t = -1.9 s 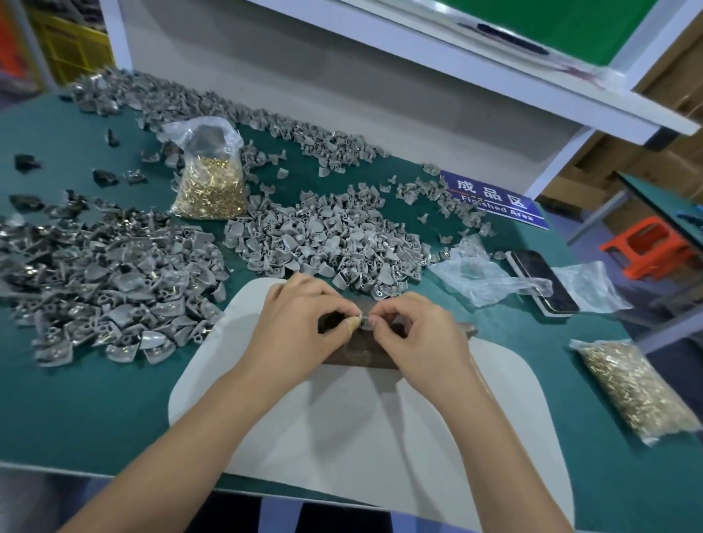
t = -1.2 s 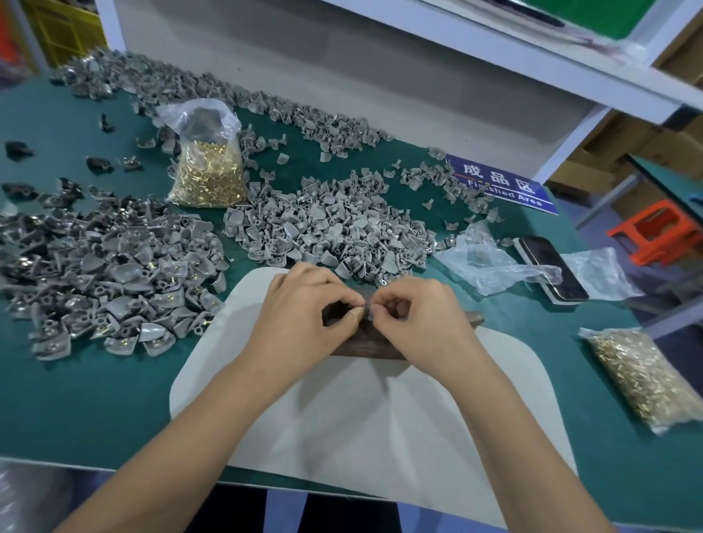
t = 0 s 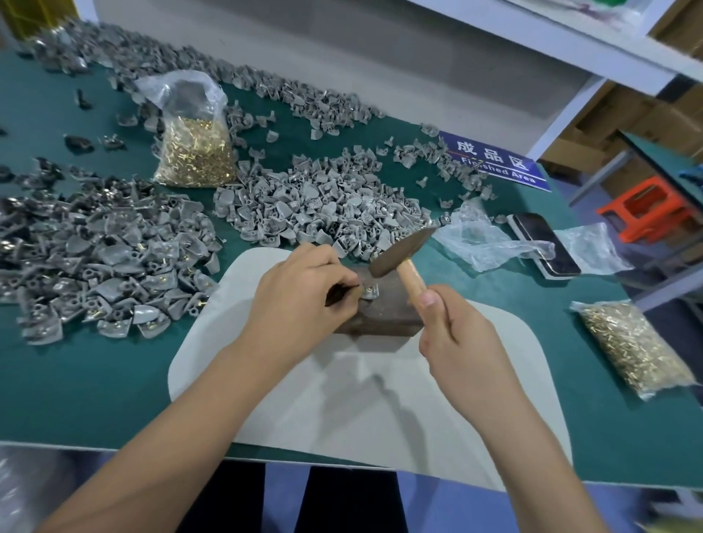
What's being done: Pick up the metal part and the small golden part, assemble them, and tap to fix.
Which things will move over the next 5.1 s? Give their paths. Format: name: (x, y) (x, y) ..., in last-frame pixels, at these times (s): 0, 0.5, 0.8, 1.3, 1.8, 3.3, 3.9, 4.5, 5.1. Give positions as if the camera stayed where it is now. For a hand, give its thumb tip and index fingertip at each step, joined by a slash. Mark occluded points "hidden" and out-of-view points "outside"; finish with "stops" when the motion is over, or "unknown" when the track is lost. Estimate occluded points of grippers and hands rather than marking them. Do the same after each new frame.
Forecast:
hammer with wooden handle: (417, 291) (420, 297) (428, 294) (432, 291) (431, 283) (434, 287) (421, 296) (436, 291) (429, 298)
right hand: (428, 291)/(418, 319) (436, 303)/(420, 326) (446, 305)/(424, 327) (436, 301)/(428, 312) (435, 294)/(426, 288) (437, 300)/(425, 281) (426, 309)/(414, 289) (443, 296)/(428, 279) (439, 301)/(426, 289)

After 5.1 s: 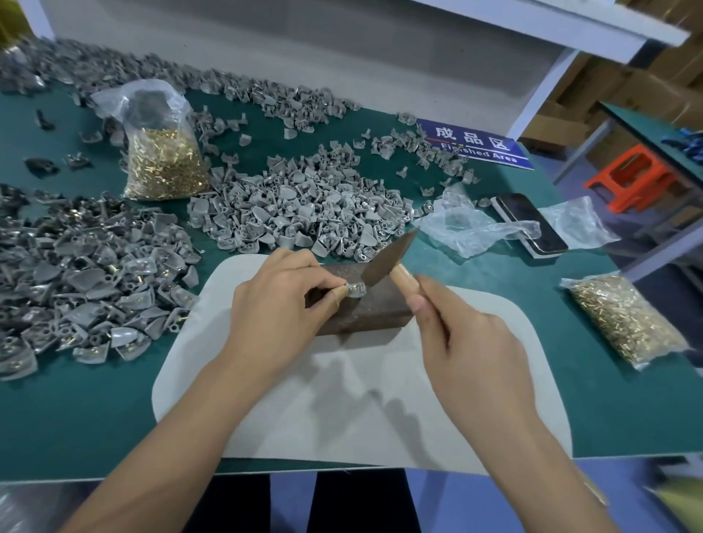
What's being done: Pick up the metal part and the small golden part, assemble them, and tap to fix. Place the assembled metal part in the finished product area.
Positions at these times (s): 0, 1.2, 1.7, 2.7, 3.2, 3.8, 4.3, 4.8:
hammer with wooden handle: (412, 291) (471, 347) stops
small grey metal part: (356, 289) (157, 255) (139, 288) hidden hidden hidden hidden hidden
small grey metal part: hidden hidden hidden (274, 238) (291, 230) (359, 200) (349, 215) (354, 220)
small golden pin: hidden hidden hidden hidden hidden (366, 198) (351, 212) (355, 218)
left hand: (345, 288)/(342, 290) (151, 255)/(146, 258) (131, 290)/(126, 285) (275, 240)/(274, 228) (287, 230)/(288, 232) (348, 199)/(355, 192) (345, 219)/(349, 210) (348, 223)/(354, 211)
right hand: (421, 294)/(409, 282) (293, 287)/(292, 288) (317, 311)/(321, 312) (291, 310)/(290, 300) (349, 278)/(354, 275) (369, 197)/(371, 185) (357, 217)/(353, 207) (360, 222)/(356, 213)

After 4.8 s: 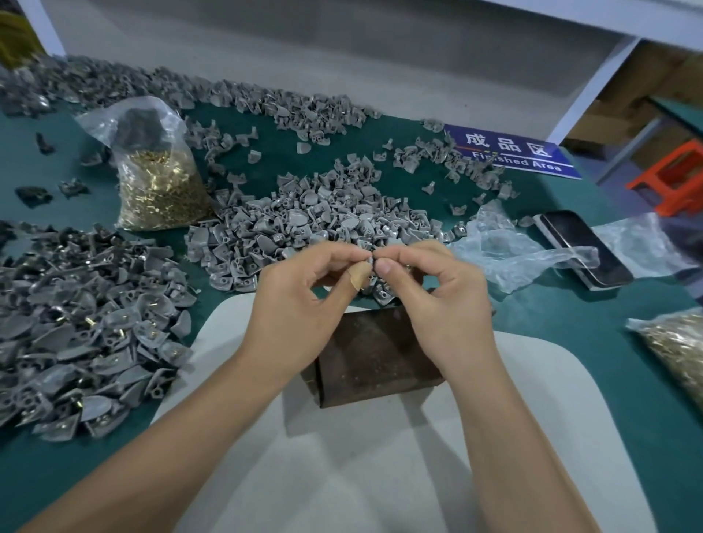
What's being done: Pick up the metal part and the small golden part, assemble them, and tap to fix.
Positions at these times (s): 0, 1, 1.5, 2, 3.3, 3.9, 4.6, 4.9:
hammer with wooden handle: (519, 416) (519, 416) (519, 416) (519, 416) (453, 355) (427, 370) (425, 372) (443, 371)
small grey metal part: (372, 262) (377, 275) (377, 289) (380, 330) (371, 353) stops
small golden pin: (373, 258) (378, 272) (378, 287) (380, 328) (368, 351) hidden hidden hidden
left hand: (365, 265)/(372, 253) (369, 276)/(379, 262) (368, 291)/(376, 285) (373, 329)/(378, 320) (360, 341)/(357, 343) (360, 337)/(359, 335) stops
right hand: (380, 263)/(374, 253) (385, 279)/(381, 284) (380, 297)/(377, 299) (420, 333)/(422, 304) (456, 379)/(440, 344) (428, 386)/(419, 370) (426, 386)/(419, 374) (443, 387)/(437, 387)

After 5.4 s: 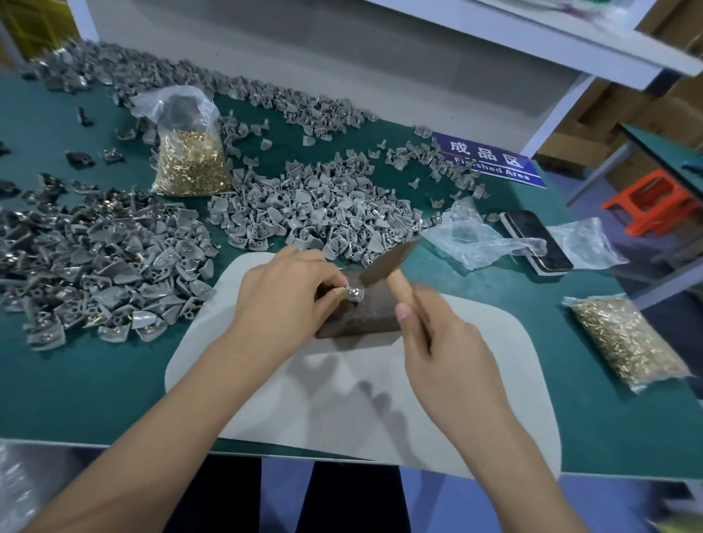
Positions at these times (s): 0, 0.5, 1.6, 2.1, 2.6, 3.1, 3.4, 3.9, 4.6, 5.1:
hammer with wooden handle: (408, 300) (401, 308) (411, 302) (408, 306) (412, 301) (416, 299) (418, 294) (399, 314) (419, 305) (399, 315)
right hand: (406, 307)/(403, 310) (394, 314)/(400, 319) (409, 308)/(403, 291) (406, 316)/(398, 299) (410, 311)/(402, 288) (413, 311)/(407, 287) (411, 309)/(410, 269) (394, 325)/(392, 322) (415, 307)/(400, 304) (399, 323)/(393, 291)

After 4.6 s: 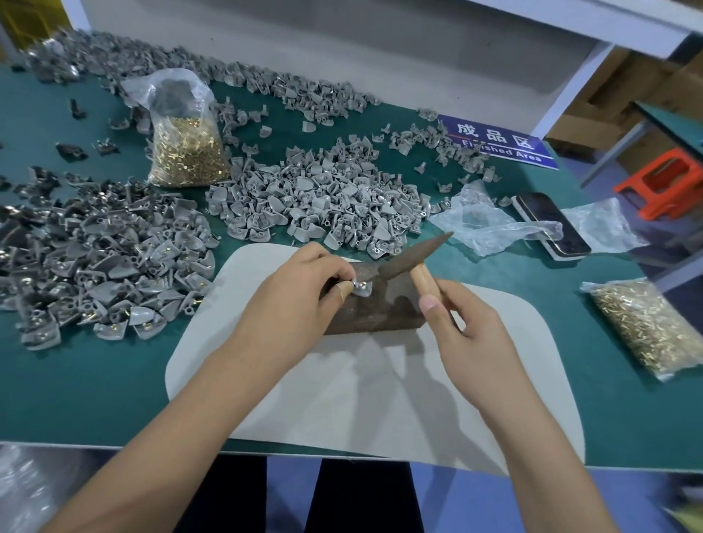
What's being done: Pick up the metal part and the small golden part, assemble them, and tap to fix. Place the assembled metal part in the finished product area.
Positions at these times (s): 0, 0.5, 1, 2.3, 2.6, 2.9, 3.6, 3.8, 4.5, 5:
hammer with wooden handle: (431, 293) (410, 303) (423, 287) (433, 281) (436, 287) (431, 286) (436, 291) (452, 276) (485, 328) (489, 373)
small grey metal part: (361, 288) (360, 294) (363, 290) (363, 290) (364, 289) (363, 290) (365, 291) (364, 291) (293, 261) (183, 261)
small golden pin: (360, 286) (361, 287) (361, 289) (361, 289) (361, 288) (361, 288) (362, 289) (362, 290) (292, 259) hidden
left hand: (347, 282)/(353, 284) (350, 281)/(352, 279) (350, 280)/(351, 279) (349, 280)/(349, 283) (350, 280)/(348, 284) (351, 281)/(350, 285) (352, 286)/(350, 283) (350, 284)/(348, 284) (277, 266)/(279, 266) (171, 262)/(166, 258)
right hand: (427, 296)/(411, 293) (411, 312)/(403, 278) (424, 297)/(415, 272) (427, 290)/(416, 259) (432, 300)/(423, 266) (429, 296)/(416, 270) (427, 304)/(418, 274) (448, 286)/(437, 255) (491, 352)/(471, 295) (343, 283)/(338, 269)

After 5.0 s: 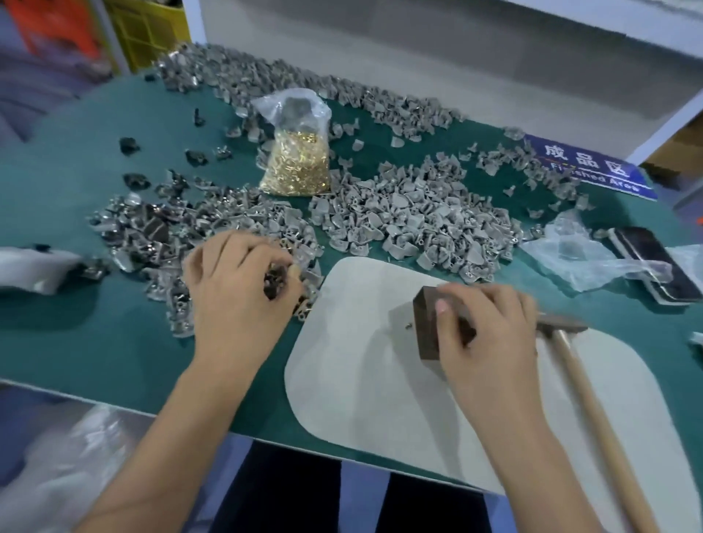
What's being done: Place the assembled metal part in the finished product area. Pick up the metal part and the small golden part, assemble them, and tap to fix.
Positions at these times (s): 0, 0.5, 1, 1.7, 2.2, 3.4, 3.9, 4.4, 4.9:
small grey metal part: (299, 271) (308, 280) (313, 291) hidden hidden hidden hidden hidden hidden
small grey metal part: hidden hidden hidden hidden (410, 249) (473, 310) (469, 312) (475, 316) (468, 312)
small golden pin: (409, 326) (409, 326) (409, 326) (455, 292) (494, 263) (518, 299) (481, 299) (486, 313) (470, 308)
left hand: (288, 271)/(285, 267) (295, 280)/(289, 277) (301, 285)/(296, 281) (356, 257)/(355, 258) (409, 254)/(405, 240) (467, 316)/(476, 306) (452, 296)/(464, 290) (466, 311)/(473, 301) (460, 308)/(469, 301)
right hand: (447, 308)/(442, 294) (417, 337)/(417, 318) (410, 326)/(415, 326) (405, 320)/(413, 319) (496, 266)/(489, 268) (519, 304)/(520, 302) (485, 304)/(485, 299) (491, 319)/(489, 318) (474, 313)/(472, 309)

